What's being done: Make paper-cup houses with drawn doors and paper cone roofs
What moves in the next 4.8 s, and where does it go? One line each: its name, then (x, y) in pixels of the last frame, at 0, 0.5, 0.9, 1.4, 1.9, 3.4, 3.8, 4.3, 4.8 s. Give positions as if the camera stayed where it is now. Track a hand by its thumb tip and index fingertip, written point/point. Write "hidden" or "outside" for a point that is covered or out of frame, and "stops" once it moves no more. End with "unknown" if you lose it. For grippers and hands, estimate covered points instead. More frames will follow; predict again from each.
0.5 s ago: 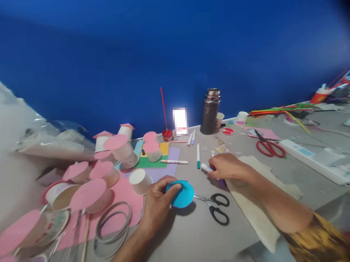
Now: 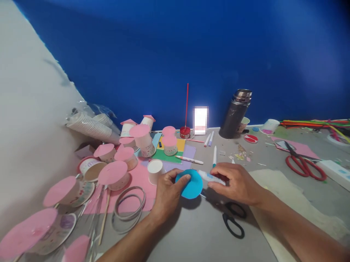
blue paper circle: (190, 184) (190, 186) (191, 188) (194, 191) (193, 188) (195, 193) (199, 196) (197, 194) (197, 173)
white glue stick: (212, 178) (209, 178) (209, 180) (207, 182) (209, 179) (224, 169) (218, 186) (217, 185) (224, 171)
left hand: (192, 175)/(189, 180) (193, 178)/(191, 182) (195, 179)/(194, 185) (196, 180)/(196, 186) (194, 178)/(196, 182) (199, 182)/(194, 183) (201, 186)/(199, 188) (199, 184)/(198, 187) (203, 181)/(201, 174)
right hand: (209, 181)/(213, 180) (209, 181)/(212, 181) (209, 183)/(209, 185) (209, 182)/(208, 188) (208, 181)/(210, 182) (212, 177)/(212, 174) (205, 183)/(210, 188) (206, 181)/(207, 185) (205, 168)/(209, 173)

